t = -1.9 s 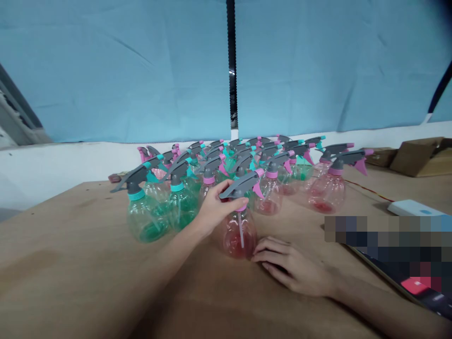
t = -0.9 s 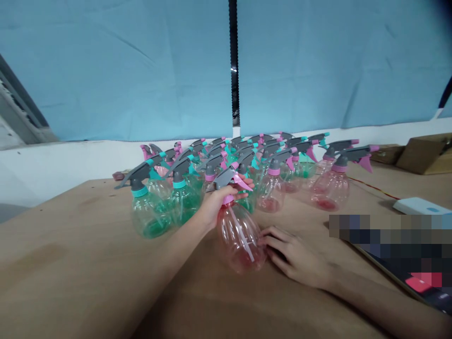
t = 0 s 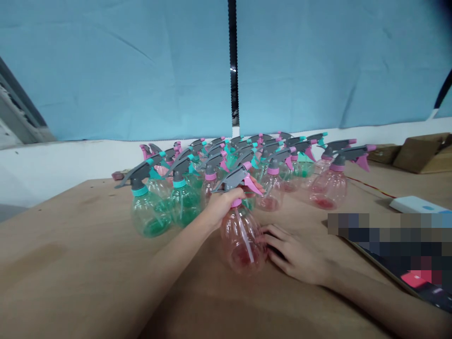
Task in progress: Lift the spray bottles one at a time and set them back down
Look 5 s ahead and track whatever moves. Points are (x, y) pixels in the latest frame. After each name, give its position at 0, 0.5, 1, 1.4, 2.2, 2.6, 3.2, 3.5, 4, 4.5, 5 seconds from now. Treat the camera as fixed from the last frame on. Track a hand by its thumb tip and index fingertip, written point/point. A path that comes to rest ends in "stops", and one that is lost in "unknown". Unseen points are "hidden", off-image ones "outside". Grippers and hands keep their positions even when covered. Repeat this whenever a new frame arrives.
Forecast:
pink spray bottle: (241, 231) (238, 228) (240, 228) (242, 229) (271, 216) (297, 203) (309, 191) (306, 188) (300, 185) stops
left hand: (248, 195)/(259, 180) (247, 193)/(256, 181) (246, 193)/(257, 179) (247, 195)/(258, 181) (262, 216)/(264, 197) (273, 234)/(276, 206) (271, 245)/(274, 231) (271, 244)/(275, 231) (270, 252)/(274, 234) (248, 268)/(259, 242) (246, 268)/(257, 242)
right hand: (269, 251)/(254, 247) (268, 251)/(255, 247) (269, 251)/(254, 245) (269, 251)/(255, 246) (286, 225)/(281, 199) (284, 214)/(305, 183) (297, 202)/(322, 179) (299, 205)/(314, 181) (287, 216)/(301, 190) (266, 246)/(259, 225) (265, 263)/(251, 235)

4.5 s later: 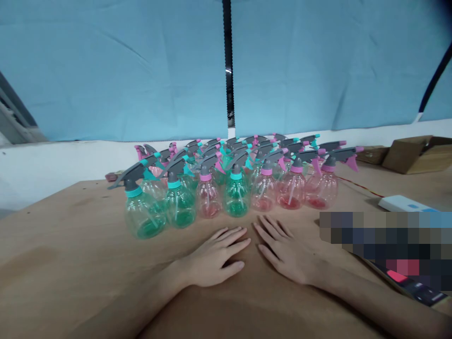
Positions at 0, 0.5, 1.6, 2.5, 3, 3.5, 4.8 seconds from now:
pink spray bottle: (323, 185) (323, 185) (323, 185) (324, 183) (310, 194) (289, 212) (241, 217)
right hand: (260, 246)/(254, 225) (258, 263)/(245, 235) (258, 261)/(245, 235) (320, 182)/(338, 174) unknown

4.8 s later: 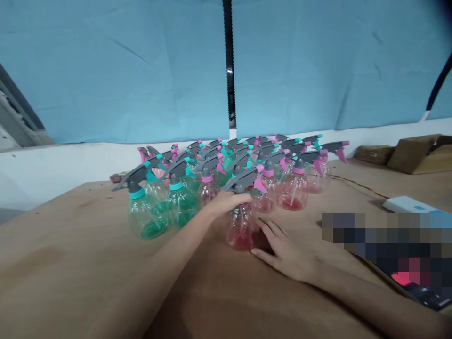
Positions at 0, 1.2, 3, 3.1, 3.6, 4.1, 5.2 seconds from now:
pink spray bottle: (242, 218) (239, 224) (272, 226) (287, 221) (341, 186) (324, 185) (326, 185)
left hand: (249, 197)/(258, 185) (242, 200)/(256, 185) (271, 222)/(253, 182) (260, 233)/(248, 197) (242, 254)/(243, 232) (242, 256)/(242, 233) unknown
right hand: (255, 249)/(253, 222) (256, 253)/(249, 231) (261, 247)/(275, 203) (276, 237)/(291, 198) (323, 188)/(335, 172) (323, 187)/(342, 168) unknown

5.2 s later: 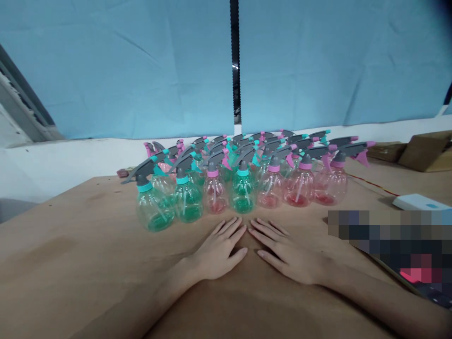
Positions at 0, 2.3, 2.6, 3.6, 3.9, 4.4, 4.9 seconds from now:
green spray bottle: (163, 184) hidden (253, 216) (254, 221) stops

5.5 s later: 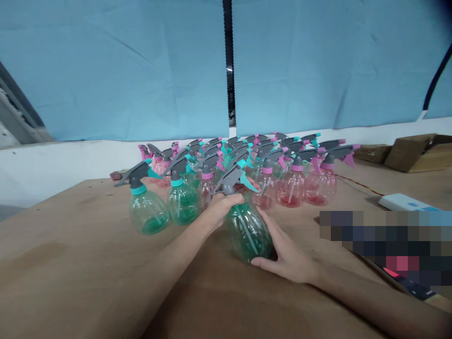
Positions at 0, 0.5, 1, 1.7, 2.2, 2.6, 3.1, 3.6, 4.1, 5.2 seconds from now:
green spray bottle: (246, 223) (248, 225) (205, 221) (143, 215) (148, 207) stops
green spray bottle: (148, 205) (148, 205) (148, 205) (153, 191) (157, 185) stops
right hand: (254, 259)/(257, 208) (254, 257)/(260, 208) (251, 264)/(237, 242) (251, 262)/(238, 241) (251, 262)/(239, 240) (251, 261)/(239, 239) (252, 255)/(241, 232) (253, 255)/(242, 233) (253, 255)/(241, 233) (254, 253)/(243, 237)

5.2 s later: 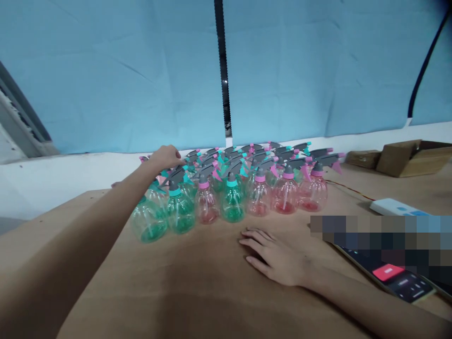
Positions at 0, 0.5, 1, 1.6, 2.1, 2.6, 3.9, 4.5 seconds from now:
green spray bottle: (168, 179) (169, 174) (169, 124) (232, 224) (233, 230) (233, 235) (234, 230) (233, 230)
left hand: (184, 163)/(180, 160) (180, 157)/(174, 155) (156, 82)/(142, 71) (229, 187)/(225, 184) (237, 199)/(223, 186) (237, 208)/(246, 202) (236, 202)/(249, 191) (236, 201)/(248, 190)
right hand: (249, 260)/(239, 245) (248, 258)/(240, 243) (249, 259)/(240, 244) (252, 252)/(244, 239) (255, 249)/(244, 233) stops

